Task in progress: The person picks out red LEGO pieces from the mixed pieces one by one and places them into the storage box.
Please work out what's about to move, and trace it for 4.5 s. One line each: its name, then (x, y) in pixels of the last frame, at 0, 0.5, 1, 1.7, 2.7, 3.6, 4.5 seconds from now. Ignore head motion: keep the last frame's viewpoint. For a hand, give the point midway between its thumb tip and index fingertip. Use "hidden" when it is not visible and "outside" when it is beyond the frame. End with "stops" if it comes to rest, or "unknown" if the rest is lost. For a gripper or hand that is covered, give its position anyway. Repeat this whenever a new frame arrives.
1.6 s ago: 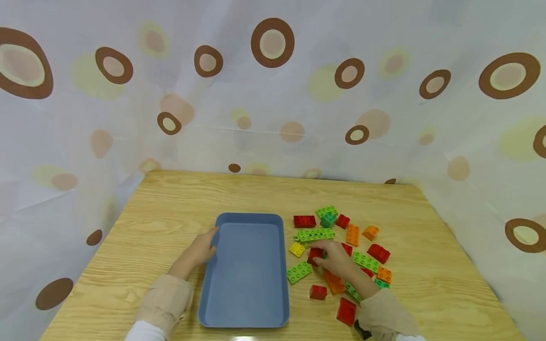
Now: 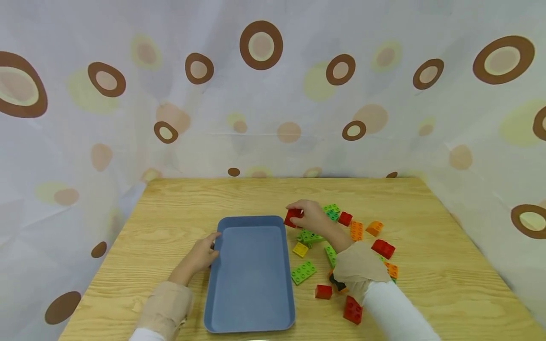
red square LEGO brick: (293, 218) (267, 207) (233, 230) (231, 235) stops
long red LEGO brick: (305, 221) (305, 221) (305, 221) (305, 221) (305, 221) (303, 220) (285, 211)
right hand: (294, 212) (268, 202) (237, 224) (233, 231) (302, 209) (306, 218) (288, 209)

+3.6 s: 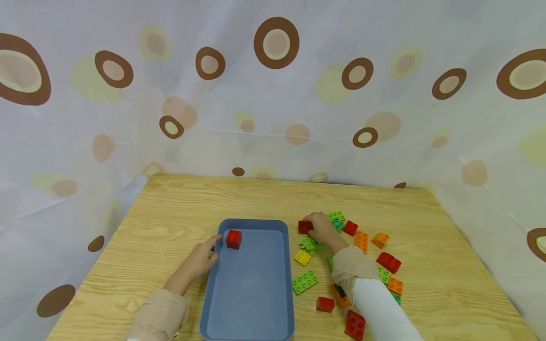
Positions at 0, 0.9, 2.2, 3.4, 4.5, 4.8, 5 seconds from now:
long red LEGO brick: (307, 226) (290, 216) (260, 243) stops
small red LEGO brick: (325, 304) (325, 304) (325, 304) (325, 304) (323, 305) (322, 303) (319, 293)
right hand: (311, 223) (293, 214) (263, 239) (295, 240) (320, 298) (320, 295) (318, 286)

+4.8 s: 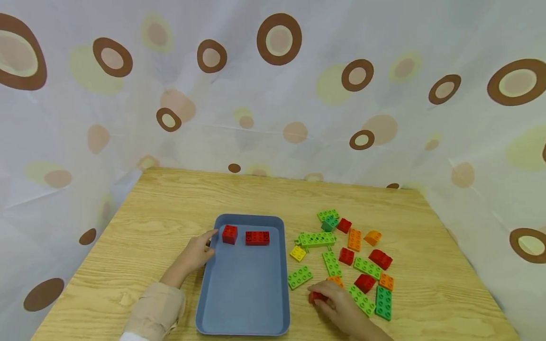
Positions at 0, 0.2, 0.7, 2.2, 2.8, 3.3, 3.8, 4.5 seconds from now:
small red LEGO brick: (317, 297) (314, 287) (291, 264) (264, 257) stops
red square LEGO brick: (346, 256) (346, 256) (346, 256) (346, 256) (346, 256) (346, 256) (346, 256) (332, 240)
right hand: (315, 290) (314, 281) (292, 261) (272, 243) (325, 237) (344, 247) (343, 252) (328, 238)

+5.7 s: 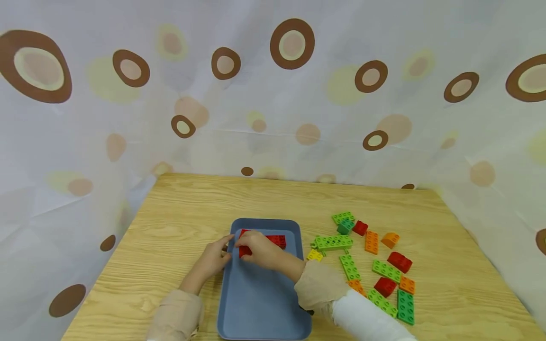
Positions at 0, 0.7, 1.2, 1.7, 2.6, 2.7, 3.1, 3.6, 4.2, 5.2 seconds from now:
red square LEGO brick: (245, 252) (244, 265) stops
red square LEGO brick: (361, 226) (361, 226) (361, 226) (361, 226) (361, 226) (361, 226) (360, 227) (360, 226) (363, 220) (288, 244)
right hand: (245, 249) (249, 265) (247, 251) (282, 229) (356, 215) (360, 218) (362, 225) (363, 224) (365, 217) (292, 243)

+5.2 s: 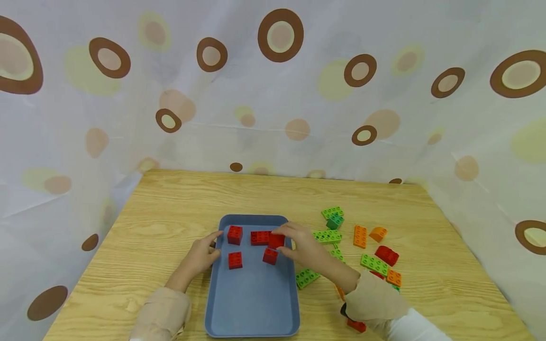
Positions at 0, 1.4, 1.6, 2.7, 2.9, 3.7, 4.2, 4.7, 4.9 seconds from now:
red square LEGO brick: (276, 241) (263, 279) stops
red curved LEGO brick with studs: (386, 255) (386, 255) (386, 255) (386, 255) (386, 255) (388, 252) (378, 236) (336, 235) (312, 242)
right hand: (281, 239) (267, 276) (267, 272) (383, 233) (393, 239) (389, 247) (379, 233) (339, 233) (315, 240)

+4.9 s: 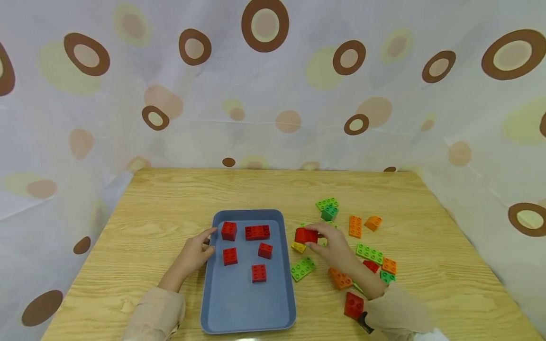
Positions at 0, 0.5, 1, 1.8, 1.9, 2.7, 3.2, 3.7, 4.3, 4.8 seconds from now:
red curved LEGO brick with studs: (306, 236) (250, 260) (228, 278) (225, 287) stops
right hand: (310, 233) (254, 257) (233, 274) (231, 282) (231, 282) (260, 245) (320, 235) (363, 249) (365, 263) (364, 262)

